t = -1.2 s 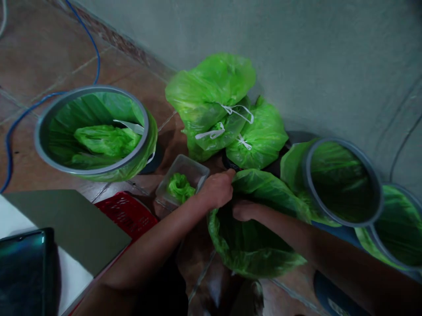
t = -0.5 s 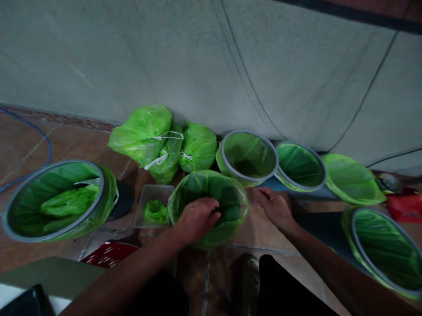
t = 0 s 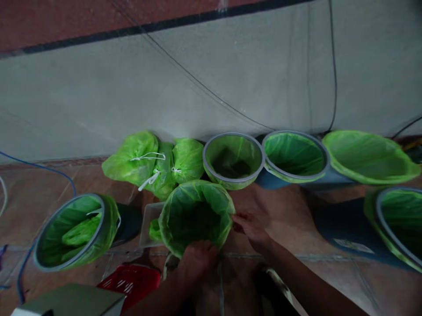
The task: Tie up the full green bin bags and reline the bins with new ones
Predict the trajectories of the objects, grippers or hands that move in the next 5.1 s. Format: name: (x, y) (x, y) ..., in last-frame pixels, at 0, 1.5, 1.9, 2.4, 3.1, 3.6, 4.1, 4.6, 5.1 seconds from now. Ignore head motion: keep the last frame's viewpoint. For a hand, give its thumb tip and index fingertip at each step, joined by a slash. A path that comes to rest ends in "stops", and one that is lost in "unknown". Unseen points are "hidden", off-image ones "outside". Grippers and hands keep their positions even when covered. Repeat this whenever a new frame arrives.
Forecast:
grey plastic bin rim ring: (233, 157) (233, 157) (233, 157) (233, 157) (233, 157) (204, 201) (208, 225) (199, 223) (197, 220)
left hand: (211, 257)/(213, 257) (223, 260)/(219, 238) (215, 252)/(219, 247) (214, 259)/(216, 233) (204, 222)/(207, 216) (148, 201)/(164, 198) (181, 220)/(183, 215) (171, 215)/(171, 220) (167, 214)/(166, 210)
right hand: (230, 215)/(231, 221) (232, 226)/(229, 221) (231, 214)/(235, 199) (229, 219)/(230, 201) (257, 163)/(263, 161) (245, 198)/(246, 194) (245, 222)/(247, 217) (235, 218)/(236, 212) (228, 218)/(231, 205)

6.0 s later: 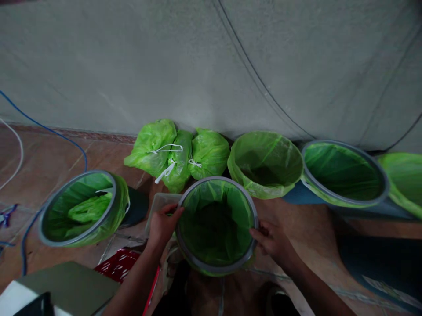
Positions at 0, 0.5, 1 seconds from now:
grey plastic bin rim ring: (216, 225) (223, 238) (222, 235)
bin lined with green bag: (216, 226) (224, 240) (222, 236)
left hand: (183, 208)/(179, 206) (187, 208)/(186, 203) (189, 218)/(189, 218)
right hand: (248, 229)/(255, 236) (269, 224)/(266, 221) (258, 220)/(255, 226)

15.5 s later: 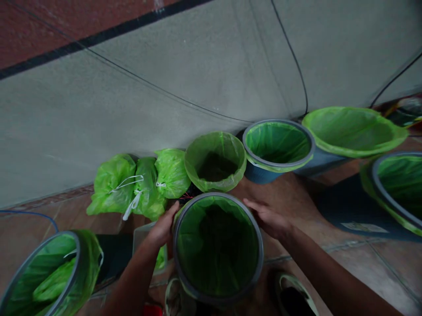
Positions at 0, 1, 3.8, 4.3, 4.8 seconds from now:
grey plastic bin rim ring: (218, 248) (214, 255) (210, 255) (212, 249) (269, 252)
bin lined with green bag: (218, 249) (214, 257) (210, 256) (212, 249) (269, 252)
left hand: (181, 203)/(186, 207) (208, 202)/(210, 201) unknown
right hand: (244, 201)/(239, 207) (217, 200)/(217, 199) (266, 233)/(255, 238) (251, 244)/(246, 234) (314, 235)/(302, 226)

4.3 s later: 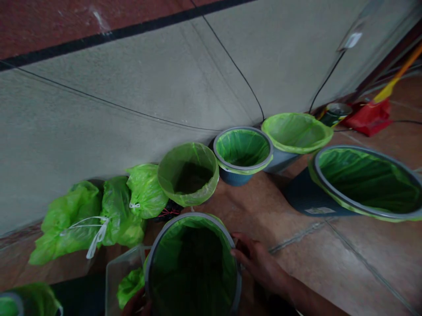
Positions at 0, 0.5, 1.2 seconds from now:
grey plastic bin rim ring: (193, 268) (247, 256) (291, 210)
bin lined with green bag: (193, 269) (247, 257) (290, 213)
right hand: (230, 252)/(226, 243) (281, 230)/(272, 223) (341, 206)/(330, 205)

